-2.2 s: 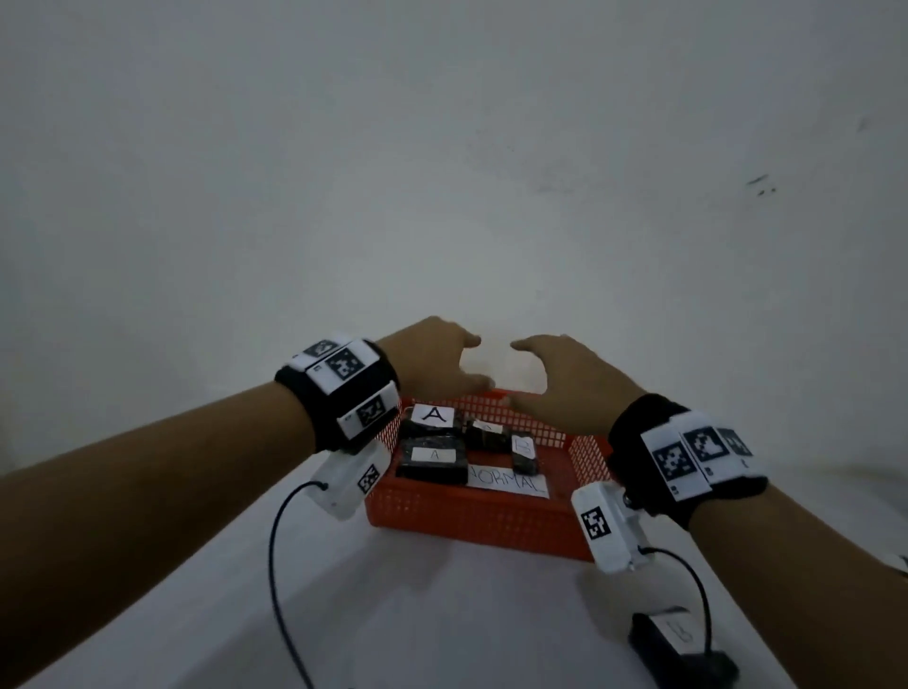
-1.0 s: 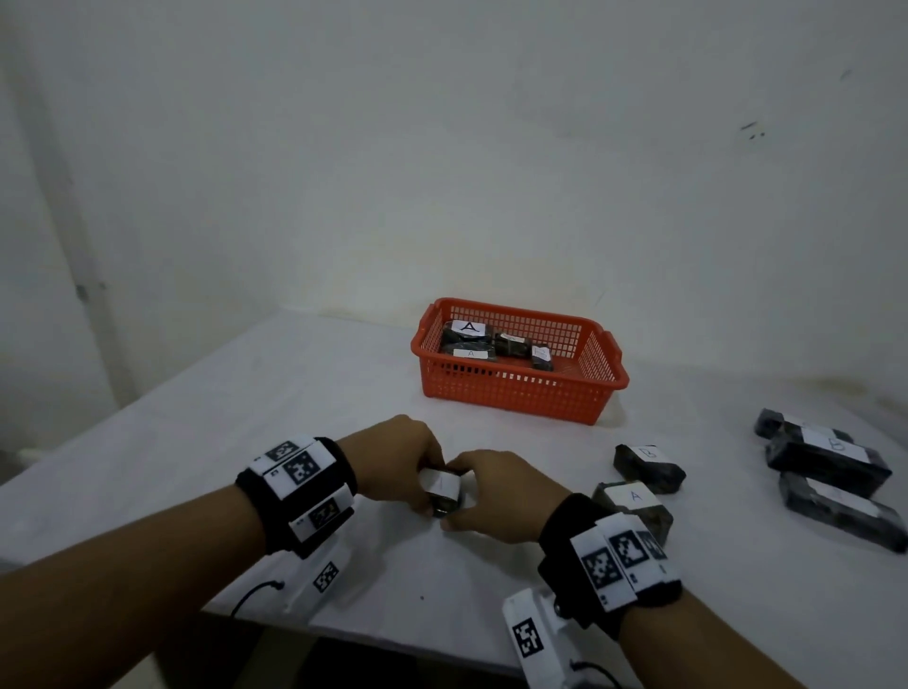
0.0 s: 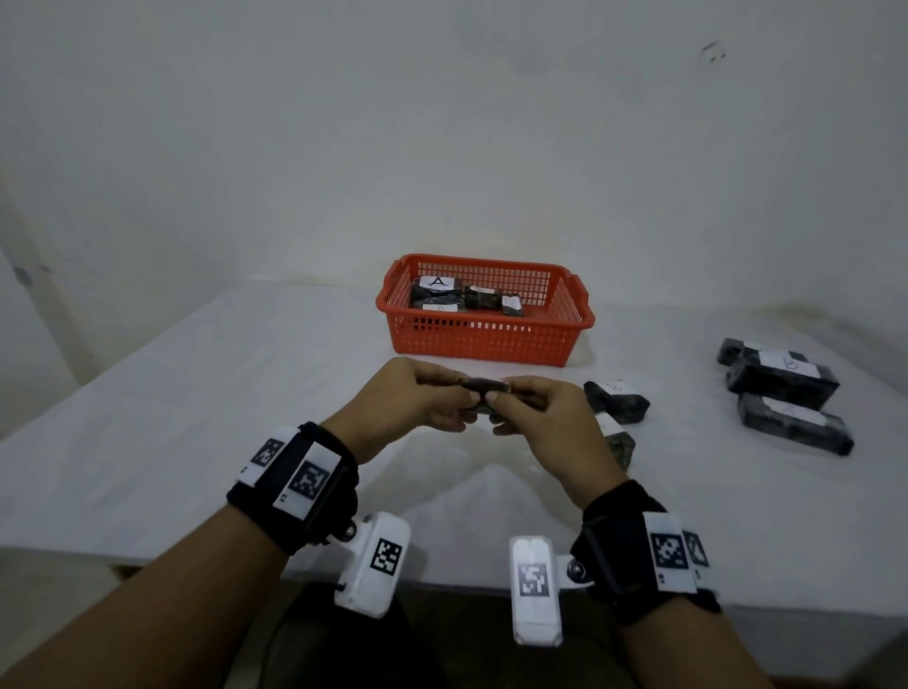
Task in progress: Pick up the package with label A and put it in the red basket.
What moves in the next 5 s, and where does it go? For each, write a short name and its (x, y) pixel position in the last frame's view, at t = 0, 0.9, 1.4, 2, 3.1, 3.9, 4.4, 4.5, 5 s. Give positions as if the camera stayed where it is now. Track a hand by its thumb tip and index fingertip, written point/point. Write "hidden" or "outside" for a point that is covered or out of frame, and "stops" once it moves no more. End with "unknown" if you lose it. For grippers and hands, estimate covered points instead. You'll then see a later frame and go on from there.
small dark package with label A: (485, 389) (497, 408) (510, 422) (515, 427) (528, 435) (525, 427) (525, 431) (521, 430) (528, 426)
left hand: (470, 396)/(480, 391) (489, 424)/(494, 394) (492, 418)/(503, 405) (499, 419)/(509, 407) (514, 424)/(518, 408) (525, 446)/(519, 397) (508, 423)/(510, 402) (505, 421)/(510, 404) (516, 434)/(521, 406)
right hand: (493, 394)/(489, 389) (504, 415)/(507, 394) (525, 417)/(522, 406) (525, 424)/(530, 410) (542, 430)/(540, 411) (545, 424)/(542, 410) (532, 435)/(533, 414) (534, 431)/(532, 418) (542, 435)/(544, 412)

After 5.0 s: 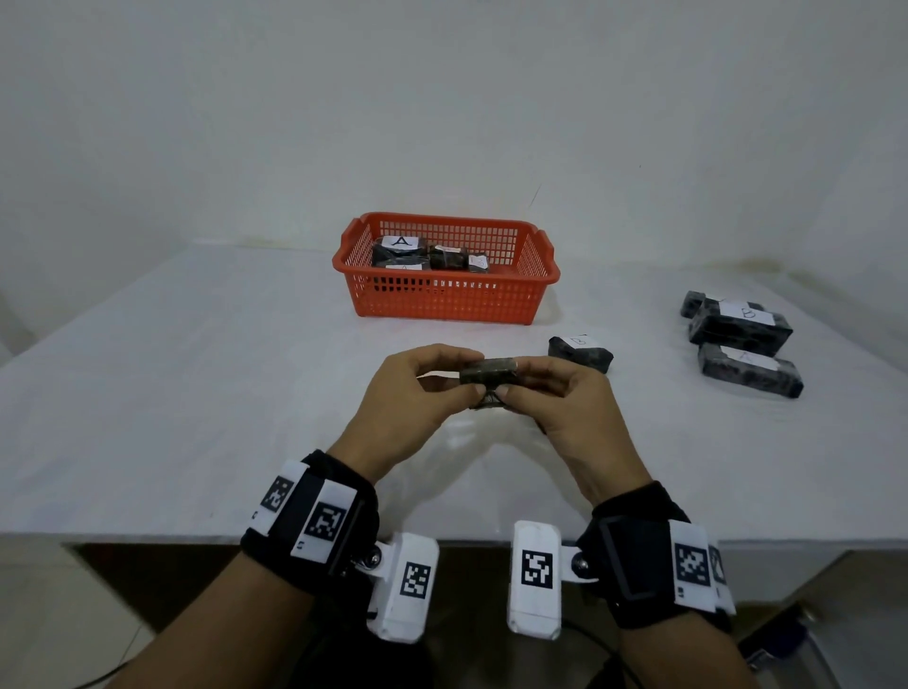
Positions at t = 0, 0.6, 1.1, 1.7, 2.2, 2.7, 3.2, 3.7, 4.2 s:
small dark package with label A: (488, 381) (501, 377) (494, 385) (498, 376) (500, 374) (504, 380) (493, 370) (501, 332) (483, 244)
left hand: (476, 389)/(480, 360) (491, 385)/(486, 359) (479, 386)/(481, 361) (493, 405)/(493, 346) (504, 380)/(500, 351) (484, 372)/(495, 368) (477, 352)/(495, 364) (473, 313)/(486, 313) (471, 231)/(469, 242)
right hand: (502, 389)/(504, 366) (511, 377)/(503, 366) (504, 386)/(504, 367) (513, 375)/(515, 357) (513, 376)/(506, 363) (515, 377)/(509, 363) (517, 371)/(501, 361) (517, 325)/(508, 320) (487, 231)/(493, 238)

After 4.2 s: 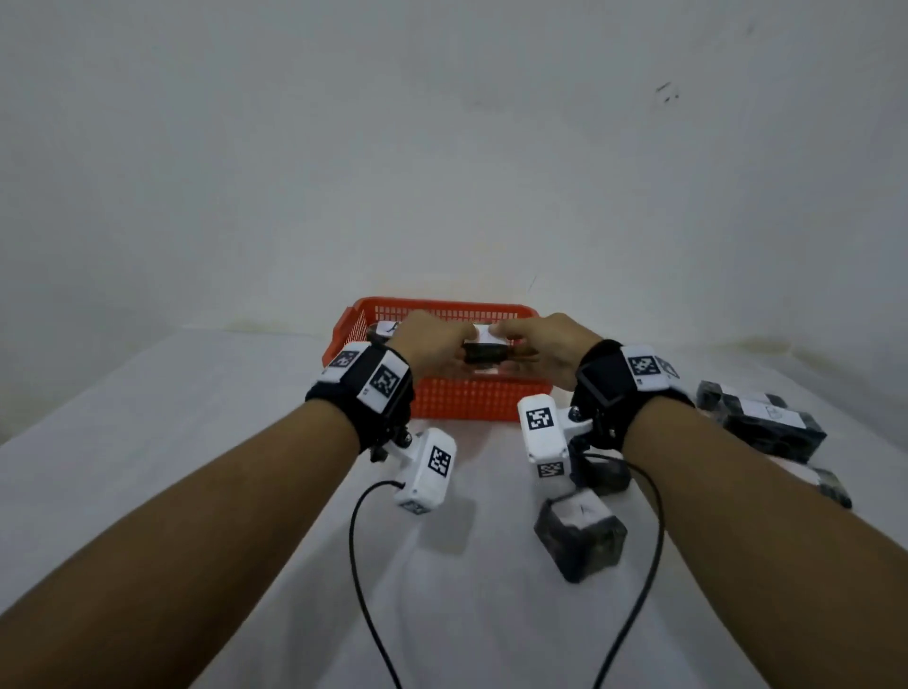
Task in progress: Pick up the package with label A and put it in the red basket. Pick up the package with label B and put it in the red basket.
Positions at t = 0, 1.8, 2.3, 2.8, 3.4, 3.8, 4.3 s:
small dark package with label A: (487, 347) (448, 352) stops
dark square package with label B: (602, 473) (602, 473) (602, 473) (602, 473) (602, 473) (608, 463) (609, 440)
left hand: (473, 332)/(471, 344) (428, 347)/(440, 339) (430, 327)/(421, 323) (496, 259)/(481, 239) (583, 439)/(557, 412) (606, 467)/(571, 451) (611, 455)/(599, 424)
right hand: (490, 332)/(496, 337) (453, 348)/(459, 348) (464, 312)/(478, 317) (512, 280)/(518, 244) (616, 453)/(599, 384) (629, 487)/(605, 432) (614, 462)/(612, 413)

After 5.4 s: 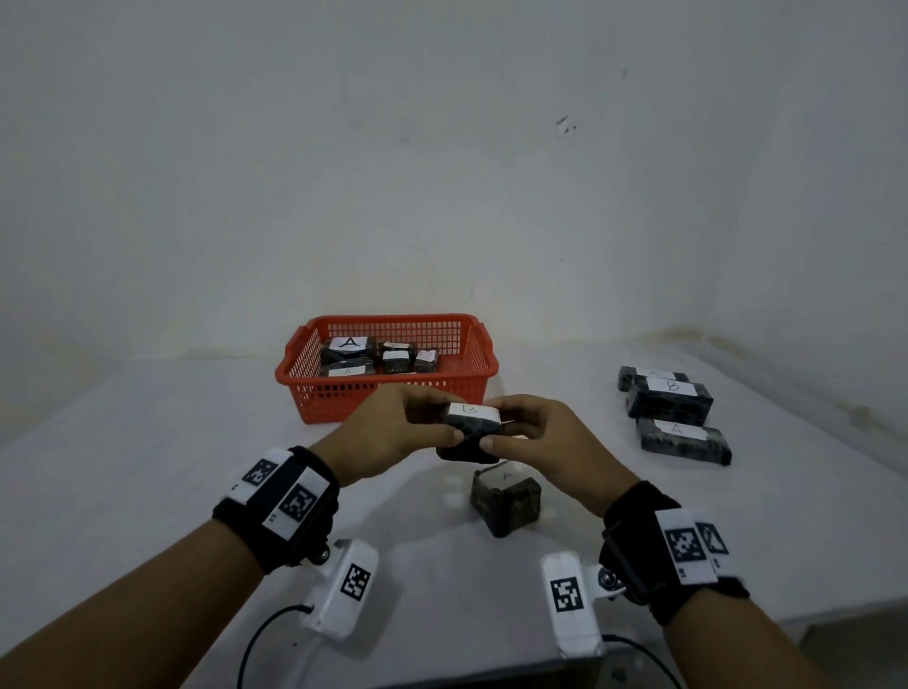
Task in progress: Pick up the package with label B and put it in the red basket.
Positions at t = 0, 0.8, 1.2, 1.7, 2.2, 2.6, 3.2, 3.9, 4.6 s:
left hand: (455, 434)/(465, 408) (455, 460)/(460, 405) (456, 430)/(466, 410) (453, 438)/(464, 419) (451, 437)/(462, 416) (451, 436)/(457, 414) (446, 420)/(461, 431) (455, 422)/(470, 427) (457, 428)/(467, 422)
right hand: (481, 440)/(480, 410) (480, 435)/(476, 404) (481, 440)/(475, 420) (492, 430)/(479, 425) (480, 442)/(476, 424) (482, 444)/(478, 426) (486, 430)/(477, 430) (491, 422)/(483, 418) (488, 427)/(480, 415)

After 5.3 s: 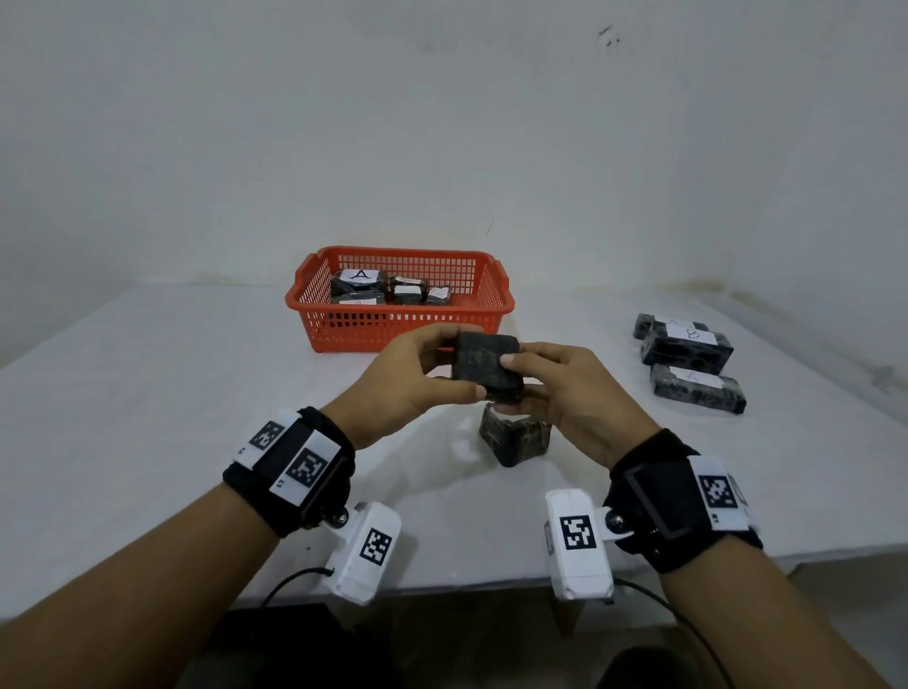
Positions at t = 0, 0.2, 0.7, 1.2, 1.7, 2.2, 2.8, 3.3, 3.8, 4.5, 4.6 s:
left hand: (479, 388)/(480, 335) (466, 354)/(479, 344) (462, 365)/(477, 350) (453, 351)/(471, 340) (458, 361)/(472, 348) (462, 373)/(469, 345) (459, 368)/(465, 353) (466, 385)/(468, 363) (476, 384)/(468, 352) (479, 389)/(472, 341) (479, 393)/(473, 343)
right hand: (505, 358)/(492, 359) (500, 372)/(497, 349) (498, 367)/(492, 359) (488, 381)/(487, 365) (500, 366)/(493, 362) (512, 353)/(488, 366) (501, 373)/(496, 362) (491, 384)/(492, 364) (501, 375)/(494, 353) (515, 362)/(507, 344) (515, 360)/(495, 362)

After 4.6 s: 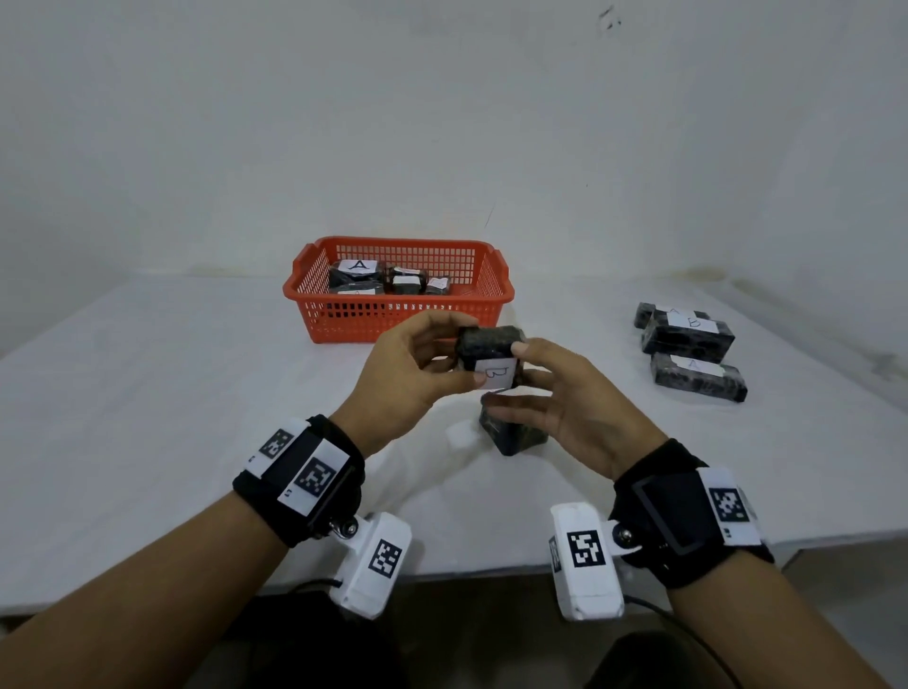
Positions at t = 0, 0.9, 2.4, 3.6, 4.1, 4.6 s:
dark square package with label B: (491, 357) (488, 362) (430, 268) (407, 284) (407, 292) (409, 297)
left hand: (479, 381)/(472, 330) (467, 351)/(480, 346) (417, 253)/(414, 266) (392, 270)/(385, 284) unknown
right hand: (514, 348)/(494, 350) (508, 347)/(491, 352) (441, 256)/(445, 262) (407, 277)/(423, 284) (416, 284)/(427, 284) (420, 281)/(428, 287)

